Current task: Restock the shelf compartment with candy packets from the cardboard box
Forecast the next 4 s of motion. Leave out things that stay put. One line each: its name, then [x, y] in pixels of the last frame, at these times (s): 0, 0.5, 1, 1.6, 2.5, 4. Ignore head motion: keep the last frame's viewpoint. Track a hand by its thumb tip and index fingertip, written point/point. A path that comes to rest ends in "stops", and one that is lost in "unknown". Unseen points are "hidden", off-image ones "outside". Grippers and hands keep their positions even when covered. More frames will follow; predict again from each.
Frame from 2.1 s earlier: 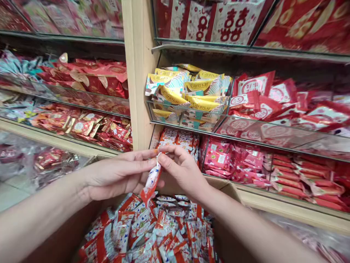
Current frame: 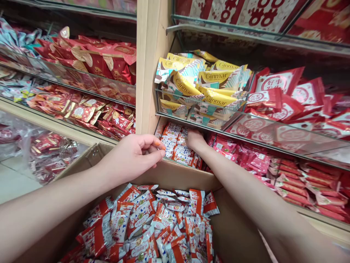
left hand: [166, 154]/[166, 155] [166, 158]/[165, 160] [168, 160]/[166, 161] [169, 164]/[166, 167] [169, 173]/[166, 178] unknown
right hand: [188, 139]/[187, 132] [185, 141]/[187, 134] [186, 136]/[183, 134] [185, 139]/[182, 139] [185, 142]/[181, 142] outside

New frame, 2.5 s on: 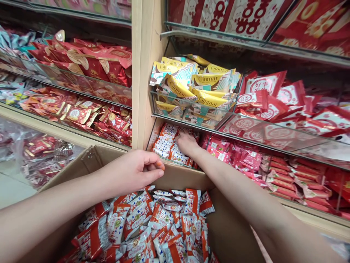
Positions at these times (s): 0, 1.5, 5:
right hand: [181, 142]/[177, 143] outside unknown

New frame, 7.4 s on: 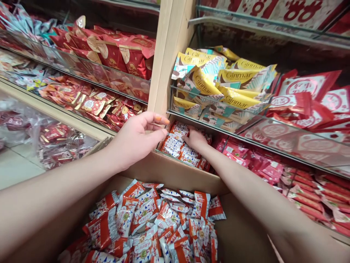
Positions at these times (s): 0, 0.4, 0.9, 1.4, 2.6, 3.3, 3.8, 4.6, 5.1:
orange and white candy packet: hidden hidden hidden hidden hidden [176, 201] [184, 148] [192, 156] hidden
left hand: [168, 132]/[168, 125] [171, 136]/[173, 131] [172, 138]/[173, 133] [174, 141]/[177, 138] [181, 160]/[184, 159] [188, 187]/[193, 161] [181, 135]/[180, 138] [190, 140]/[184, 150] [183, 150]/[182, 147]
right hand: [183, 137]/[187, 129] [172, 212]/[176, 215] [179, 145]/[178, 140] [184, 134]/[183, 133] outside/[173, 258] [183, 184]/[184, 181] [194, 154]/[194, 163] [192, 164]/[186, 157] [205, 140]/[201, 140]

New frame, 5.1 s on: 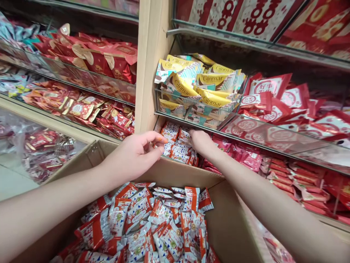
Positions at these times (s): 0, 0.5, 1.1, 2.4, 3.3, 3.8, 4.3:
orange and white candy packet: hidden hidden hidden [162, 170] [167, 152] [166, 158] [165, 155]
left hand: [166, 148]/[167, 145] [165, 150]/[166, 150] [154, 204]/[158, 197] [165, 178]/[170, 163] [169, 162]/[170, 134] [164, 166]/[168, 134] [165, 167]/[164, 133]
right hand: [192, 139]/[190, 139] [188, 141]/[188, 135] [175, 160]/[176, 163] [168, 165]/[174, 168] [174, 161]/[175, 141] [174, 154]/[176, 157] [171, 167]/[172, 148]

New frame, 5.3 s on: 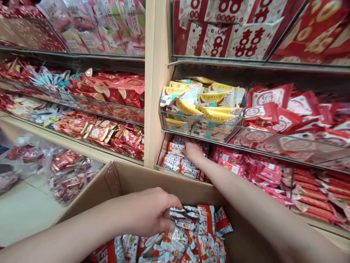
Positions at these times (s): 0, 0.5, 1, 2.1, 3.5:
orange and white candy packet: hidden hidden hidden [182, 196] [183, 180]
left hand: [174, 229]/[184, 214] [171, 237]/[177, 224] [154, 254]/[157, 237] [184, 204]/[184, 203] [183, 179]/[185, 178]
right hand: [183, 151]/[183, 146] [188, 146]/[187, 143] [176, 228]/[178, 228] [188, 190]/[189, 191] [195, 179]/[195, 187]

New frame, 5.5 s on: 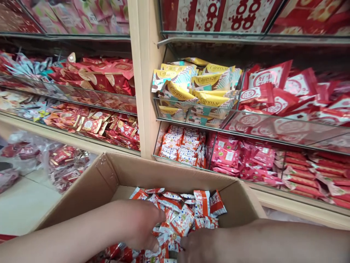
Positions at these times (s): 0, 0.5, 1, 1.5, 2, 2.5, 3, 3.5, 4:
orange and white candy packet: hidden hidden [177, 196] [179, 174] [183, 176] [179, 169] [176, 186] hidden hidden
orange and white candy packet: hidden hidden hidden [164, 179] [159, 186] [163, 191] [152, 200] [162, 196] [161, 198]
left hand: [156, 248]/[163, 230] [159, 238]/[165, 219] unknown
right hand: outside outside [176, 187]/[179, 191] [179, 182]/[178, 177] [192, 178]/[182, 180] [191, 170]/[194, 152] [180, 196]/[175, 169] [193, 145]/[189, 144] [193, 146]/[192, 142]

